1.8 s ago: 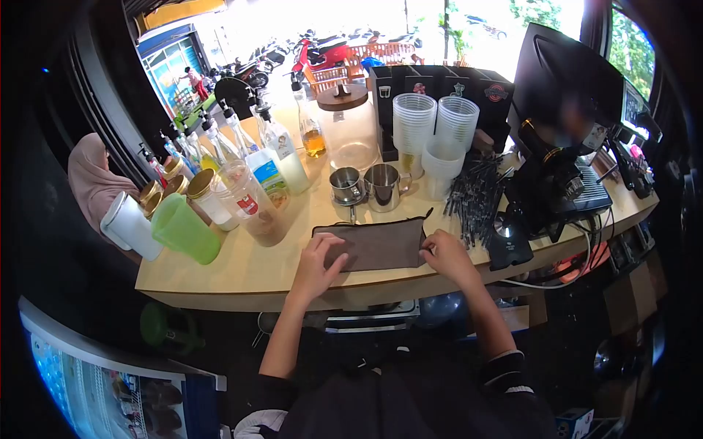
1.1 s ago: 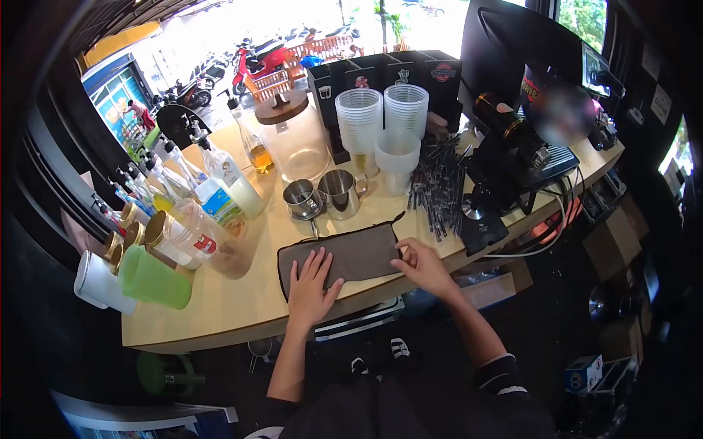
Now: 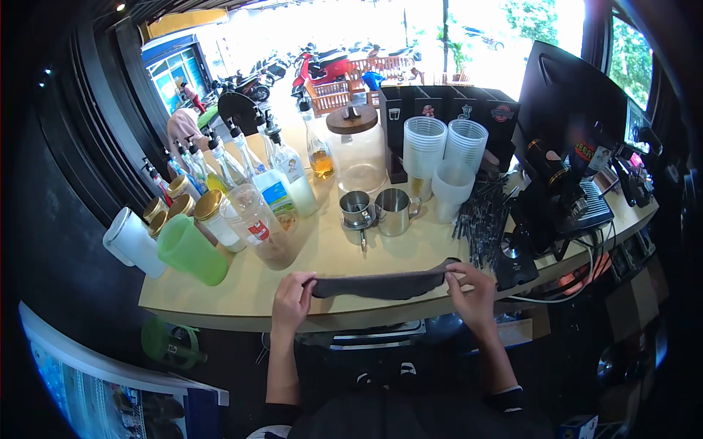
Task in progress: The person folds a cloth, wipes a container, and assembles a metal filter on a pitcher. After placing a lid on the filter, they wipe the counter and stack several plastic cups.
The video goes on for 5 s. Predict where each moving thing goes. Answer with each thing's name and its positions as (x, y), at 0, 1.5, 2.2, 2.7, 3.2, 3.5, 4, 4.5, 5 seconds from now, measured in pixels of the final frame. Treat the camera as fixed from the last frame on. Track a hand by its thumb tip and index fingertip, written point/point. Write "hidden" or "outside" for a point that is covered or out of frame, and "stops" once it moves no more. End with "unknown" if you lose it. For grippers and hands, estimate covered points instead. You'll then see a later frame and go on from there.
gray cloth with black trim: (382, 285) (342, 267) (336, 272) (324, 282) (334, 278) stops
clear plastic container with red label: (259, 228) (259, 228) (259, 228) (259, 228) (235, 262) (234, 259) (236, 260) (238, 255) (245, 257)
left hand: (313, 279)/(313, 273) (313, 251)/(304, 247) (330, 291)/(322, 267) (271, 240)/(222, 236) (258, 276)/(220, 256) (259, 277)/(221, 258) (262, 278)/(220, 258) (272, 276)/(238, 257) (277, 276)/(244, 256)
right hand: (447, 274)/(452, 264) (375, 261)/(369, 249) (335, 296)/(328, 271) (314, 274)/(312, 258) (269, 243)/(263, 222) (284, 247)/(265, 229) (252, 232)/(237, 195) (235, 261)/(205, 212) (221, 262)/(228, 219)

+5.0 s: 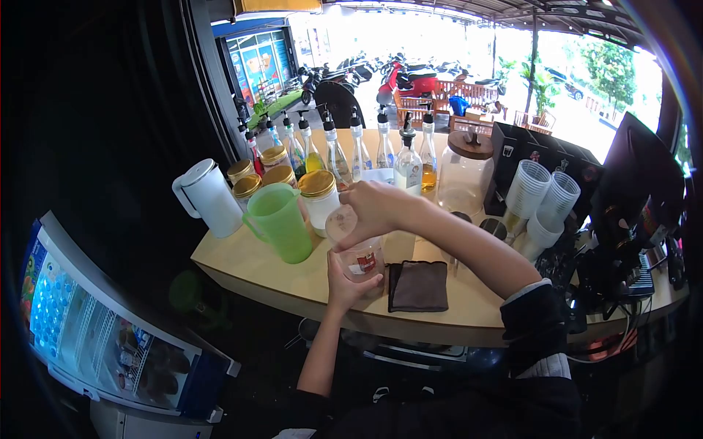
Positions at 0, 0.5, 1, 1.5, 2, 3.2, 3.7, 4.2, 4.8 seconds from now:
clear plastic container with red label: (357, 246) (358, 250) (360, 251) (381, 253) (373, 205) (375, 212) stops
metal coffee filter: (460, 218) (460, 218) (460, 218) (460, 218) (460, 218) (462, 230) (483, 212) (501, 239) (496, 240)
steel pitcher: (492, 230) (492, 230) (492, 230) (492, 230) (488, 246) (487, 255) (486, 257) (483, 266) (484, 266)
left hand: (379, 272)/(348, 244) (380, 274)/(348, 244) (382, 275)/(350, 245) (393, 271)/(365, 238) (392, 228)/(359, 201) (457, 235)/(453, 238) (466, 219)/(466, 217) (483, 237)/(485, 236) (478, 237)/(478, 236)
right hand: (342, 245)/(354, 204) (332, 245)/(341, 218) (329, 227)/(358, 202) (351, 239)/(377, 204) (490, 218)/(494, 215) (505, 264)/(507, 259) (506, 263)/(506, 258) stops

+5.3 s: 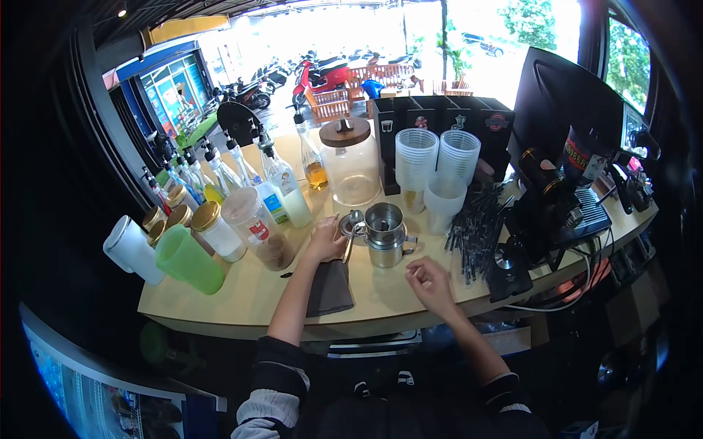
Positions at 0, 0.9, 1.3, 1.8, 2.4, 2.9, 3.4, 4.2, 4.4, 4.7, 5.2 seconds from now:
round metal filter lid: (350, 226) (348, 243) (349, 250) (350, 248) (342, 245) (310, 269) (301, 314) (365, 406) (383, 394) (388, 349) (385, 350)
metal spoon: (349, 243) (351, 248) (355, 259) (358, 254) (364, 252) (362, 261) (361, 272) stops
left hand: (346, 234)/(337, 211) (351, 256)/(333, 223) (350, 263)/(332, 229) (356, 265)/(334, 223) (354, 256)/(325, 216) (319, 283)/(291, 240) (307, 333)/(281, 280) (359, 420)/(341, 377) (353, 408)/(336, 376) (344, 400)/(328, 378) (344, 394)/(330, 377)
right hand: (410, 271)/(411, 264) (361, 264)/(366, 260) (364, 271)/(371, 267) (368, 271)/(373, 264) (373, 273)/(379, 268) (369, 282)/(374, 276) (330, 301)/(330, 303) (385, 395)/(380, 395) (398, 390)/(395, 391) (399, 348)/(397, 348) (386, 330)/(386, 326)

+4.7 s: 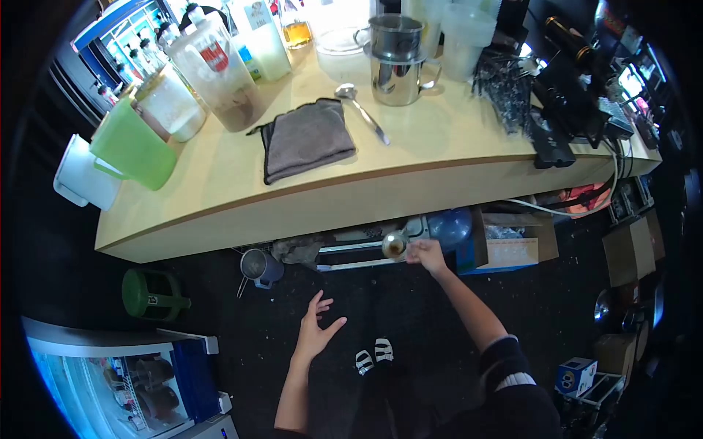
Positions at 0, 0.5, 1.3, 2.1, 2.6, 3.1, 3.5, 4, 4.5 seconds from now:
round metal filter lid: (395, 245) (392, 245) (386, 246) (336, 321) (275, 305) (245, 293) (222, 115) (395, 4) (403, 10)
left hand: (345, 318)/(321, 288) (343, 311)/(323, 287) (344, 323)/(334, 302) (361, 349)/(319, 286) (276, 325)/(266, 286) (245, 287)/(250, 272) (239, 116)/(222, 93) (421, 16)/outside (410, 17)/outside
right hand: (408, 242)/(406, 243) (389, 223)/(387, 219) (398, 249)/(397, 253) (374, 330)/(364, 333) (421, 363)/(408, 360) (468, 256)/(456, 262) (485, 115)/(476, 124) (472, 63)/(464, 65) (447, 67)/(444, 66)

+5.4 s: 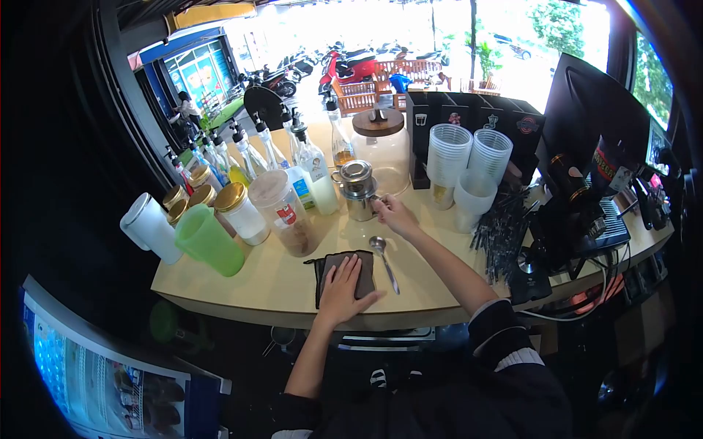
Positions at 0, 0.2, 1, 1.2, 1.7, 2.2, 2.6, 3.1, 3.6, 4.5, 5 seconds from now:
gray cloth with black trim: (344, 278) (345, 277) (333, 239) (399, 229) (396, 223) (418, 232) (410, 237) (389, 236) (398, 239) stops
short stack of wide plastic cups: (473, 202) (473, 202) (473, 202) (473, 202) (473, 202) (473, 202) (473, 202) (473, 202) (471, 199) (486, 222) (464, 225)
left hand: (379, 292)/(356, 257) (378, 294)/(358, 259) (318, 234)/(324, 222) (402, 241)/(400, 216) (369, 270)/(360, 243) (407, 260)/(404, 235) (408, 254)/(400, 239) (389, 259)/(378, 242) (434, 242)/(430, 223) (515, 247)/(497, 188) (498, 240)/(465, 201)
right hand: (376, 198)/(377, 201) (382, 218)/(389, 209) (381, 252)/(381, 243) (428, 232)/(431, 220) (383, 231)/(390, 209) (402, 245)/(411, 220) (415, 261)/(417, 239) (406, 259)/(406, 254) (478, 215)/(479, 195) (516, 227)/(508, 217) (534, 207)/(531, 202)

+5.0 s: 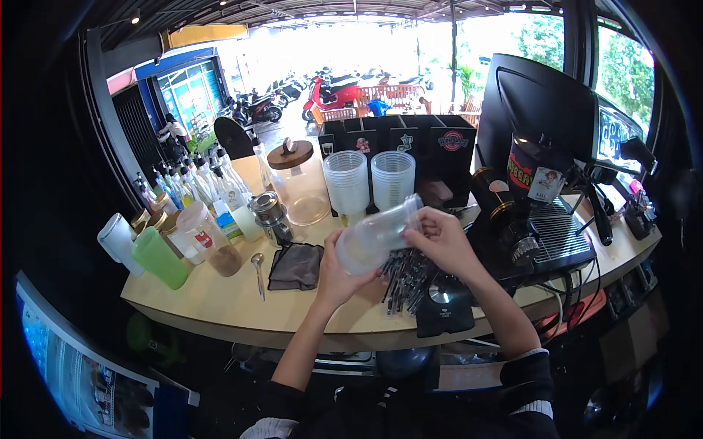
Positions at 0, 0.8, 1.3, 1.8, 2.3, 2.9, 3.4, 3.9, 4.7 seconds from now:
short stack of wide plastic cups: (360, 251) (344, 251) (346, 246) (346, 246) (346, 246) (346, 246) (341, 243) (345, 243) (350, 246)
stack of small clear plastic cups: (395, 223) (356, 206) (328, 178) (325, 138) (342, 118) (342, 133) (331, 134) stops
left hand: (380, 268)/(342, 228) (352, 248)/(308, 203) (341, 196)/(316, 158) (335, 183)/(295, 137) (301, 205)/(281, 172) (303, 225)/(291, 199) (349, 265)/(319, 213) (347, 264)/(320, 213) (350, 264)/(329, 220)
right hand: (407, 231)/(407, 226) (389, 193)/(388, 181) (353, 177)/(369, 148) (330, 149)/(330, 106) (336, 119)/(336, 98) (339, 129)/(337, 117) (340, 258)/(337, 244) (335, 264)/(339, 248) (347, 262)/(340, 249)

